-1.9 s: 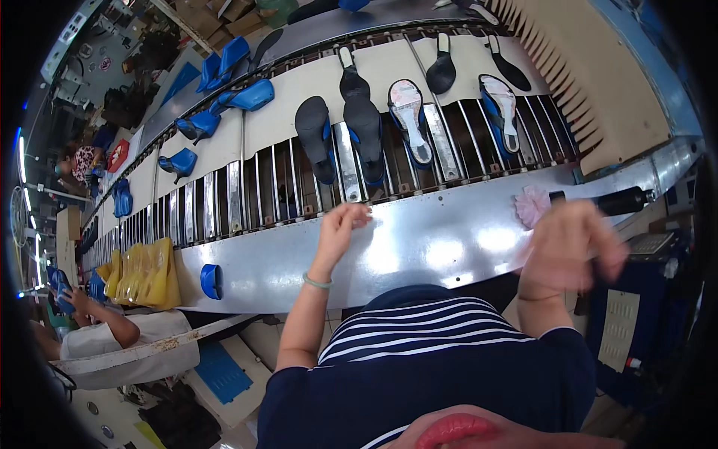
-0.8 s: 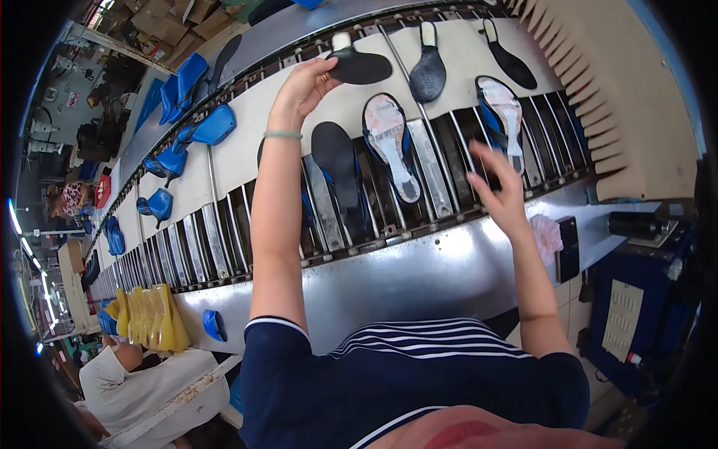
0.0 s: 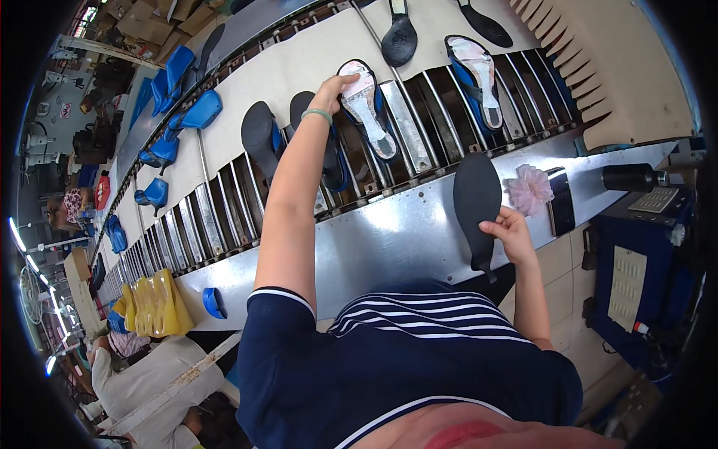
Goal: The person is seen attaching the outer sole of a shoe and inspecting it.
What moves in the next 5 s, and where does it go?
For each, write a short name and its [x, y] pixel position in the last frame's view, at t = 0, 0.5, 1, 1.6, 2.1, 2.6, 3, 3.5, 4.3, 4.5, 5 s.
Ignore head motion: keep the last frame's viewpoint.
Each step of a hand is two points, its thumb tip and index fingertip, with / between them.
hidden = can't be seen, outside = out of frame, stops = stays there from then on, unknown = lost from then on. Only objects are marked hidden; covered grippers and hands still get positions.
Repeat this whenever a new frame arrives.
black heeled outsole: [478, 208] [458, 218] [467, 209] [467, 209] [467, 209] [467, 209] [467, 209] [467, 209] [467, 209] [467, 209] [474, 199]
sandal upper on blue last: [366, 108] [367, 109] [346, 202] [342, 286] [342, 288] [346, 291] [348, 288] [347, 295] [352, 330] [352, 329] [344, 332]
left hand: [358, 76]/[358, 78] [369, 85]/[347, 69] [342, 138]/[304, 114] [335, 279]/[334, 238] [372, 295]/[332, 251] [375, 303]/[334, 253] [376, 296]/[338, 255] [360, 295]/[335, 257] [367, 293]/[332, 255] [333, 270]/[325, 243] [319, 263]/[313, 236]
right hand: [482, 226]/[479, 211] [473, 242]/[464, 212] [383, 254]/[385, 184] [374, 296]/[377, 246] [376, 300]/[378, 255] [382, 287]/[386, 280] [383, 285]/[388, 281] [372, 280]/[374, 240] [365, 276]/[362, 238] [369, 274]/[364, 234] [489, 221]/[478, 198]

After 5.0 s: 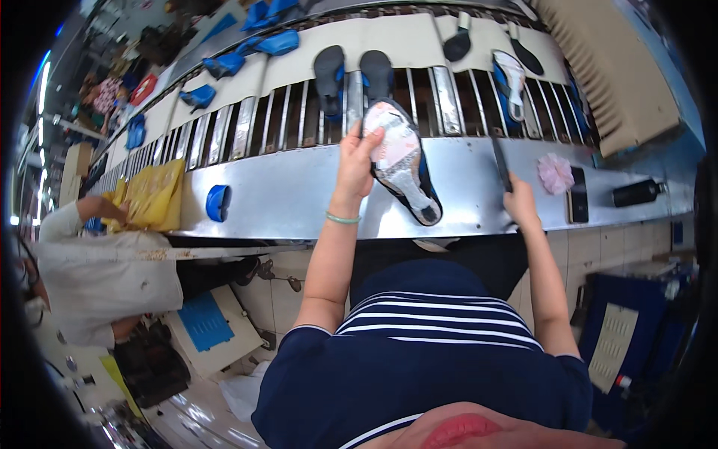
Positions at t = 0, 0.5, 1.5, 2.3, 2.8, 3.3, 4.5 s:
black heeled outsole: [504, 172] [492, 186] [433, 178] [424, 173] stops
sandal upper on blue last: [401, 161] [399, 150] [406, 135] [410, 144] [412, 139] [414, 138] [441, 151]
left hand: [381, 129]/[382, 112] [391, 130]/[374, 99] [373, 92]/[423, 103] [413, 137]/[426, 115] [417, 139]/[429, 117] [419, 138]/[431, 119] [409, 127]/[418, 120]
right hand: [513, 193]/[507, 171] [490, 215]/[484, 183] [444, 183]/[435, 178] [438, 176]/[429, 178] [439, 179]/[430, 181] [440, 178]/[431, 181] [437, 174]/[436, 188]

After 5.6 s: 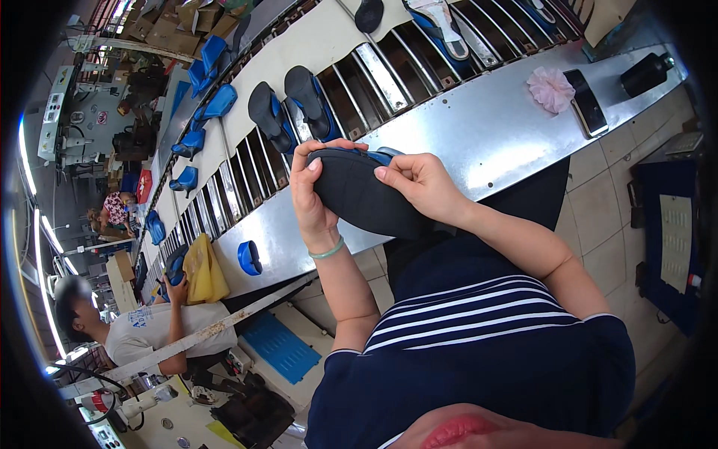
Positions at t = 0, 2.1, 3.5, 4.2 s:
black heeled outsole: [370, 198] [410, 104] [405, 123] [352, 195]
sandal upper on blue last: [381, 158] [405, 142] [409, 167] [370, 173]
left hand: [318, 161]/[324, 145] [350, 82]/[351, 58] [371, 115]/[366, 92] [322, 186]/[307, 146]
right hand: [378, 172]/[391, 190] [404, 106]/[411, 98] [401, 138]/[413, 120] [370, 205]/[378, 197]

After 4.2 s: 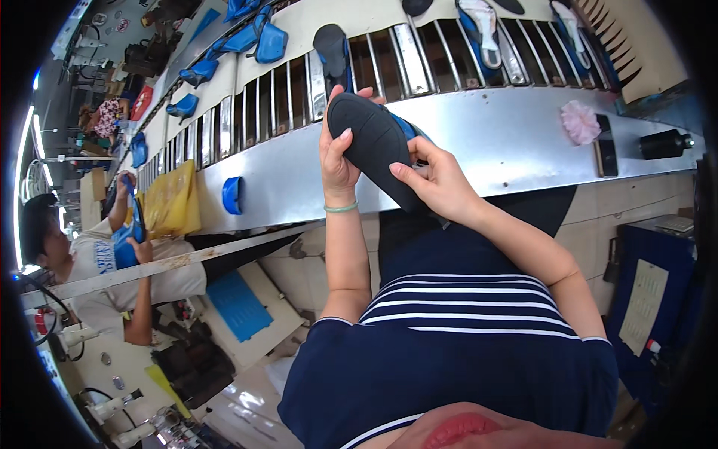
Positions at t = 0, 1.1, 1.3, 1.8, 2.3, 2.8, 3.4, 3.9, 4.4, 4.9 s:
black heeled outsole: [378, 149] [366, 180] [366, 180] [371, 176] [391, 169] [423, 175] [427, 166] [401, 117] [411, 108] [419, 99]
sandal upper on blue last: [404, 132] [399, 151] [399, 151] [401, 149] [409, 137] [404, 143] [403, 136] [414, 146] [419, 139] [427, 135]
left hand: [352, 130]/[344, 87] [339, 169]/[327, 132] [338, 169]/[327, 133] [341, 163]/[331, 126] [373, 152]/[350, 114] [428, 151]/[396, 112] [418, 130]/[403, 106] [323, 95]/[347, 77] [345, 91]/[357, 72] [359, 81]/[359, 63]
right hand: [395, 164]/[402, 160] [382, 169]/[389, 189] [381, 172]/[386, 187] [384, 164]/[391, 181] [403, 142]/[423, 181] [446, 147]/[457, 187] [450, 139]/[452, 176] [410, 107]/[416, 115] [425, 98]/[433, 108] [431, 90]/[435, 100]

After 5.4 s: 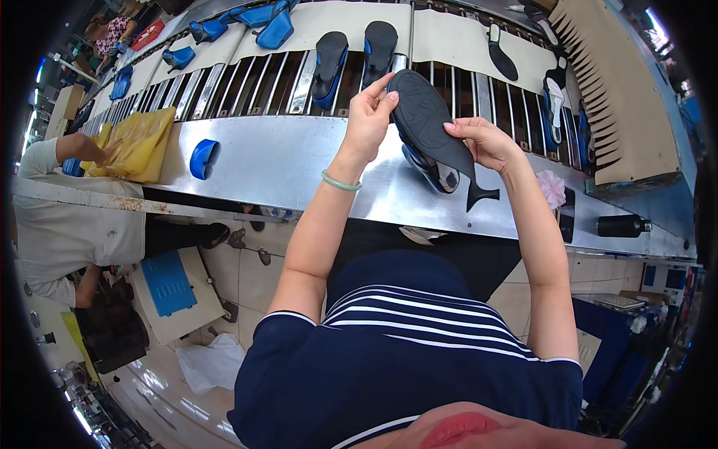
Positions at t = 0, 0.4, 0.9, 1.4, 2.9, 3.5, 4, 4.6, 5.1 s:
black heeled outsole: [432, 126] [427, 156] [389, 187] [422, 197] [411, 184] [392, 189] stops
sandal upper on blue last: [425, 157] [409, 172] [406, 162] [431, 165] [387, 161] [374, 179] stops
left hand: [396, 89]/[395, 74] [395, 107]/[405, 102] [347, 148]/[359, 142] [363, 175]/[374, 163] [399, 134]/[388, 100] [341, 124]/[385, 131] [345, 127]/[393, 129] stops
right hand: [447, 124]/[442, 132] [441, 159]/[434, 165] [412, 206]/[412, 196] [517, 176]/[467, 170] [415, 165]/[419, 117] [387, 175]/[389, 152] [395, 170]/[390, 154] unknown

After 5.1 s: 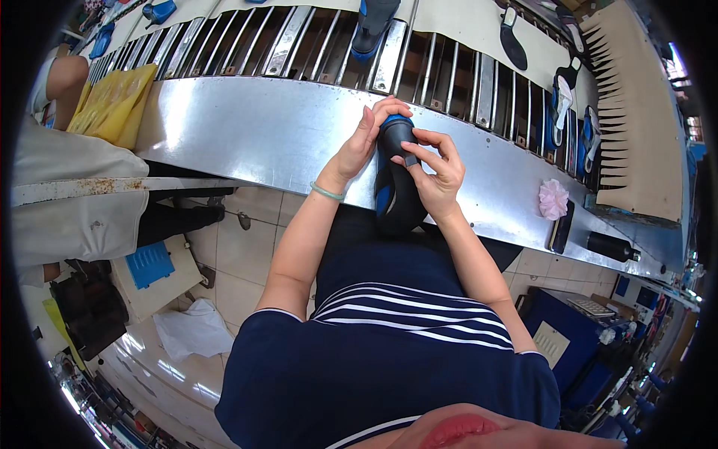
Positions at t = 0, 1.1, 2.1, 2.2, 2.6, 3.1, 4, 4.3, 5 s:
sandal upper on blue last: [385, 173] [392, 178] [393, 176] [395, 177] [388, 181] [385, 187] [382, 189] [382, 188] [386, 161]
left hand: [361, 107]/[410, 119] [392, 136]/[409, 97] [402, 135]/[410, 109] [402, 135]/[410, 109] [395, 127]/[401, 112] [395, 130]/[398, 113] [390, 127]/[393, 106] [392, 126]/[394, 106] [389, 190]/[386, 183]
right hand: [403, 159]/[404, 143] [420, 155]/[422, 140] [429, 166]/[429, 159] [426, 167]/[425, 164] [408, 169]/[409, 178] [402, 166]/[405, 176] [399, 167]/[400, 171] [399, 166]/[400, 170] [419, 162]/[415, 164]

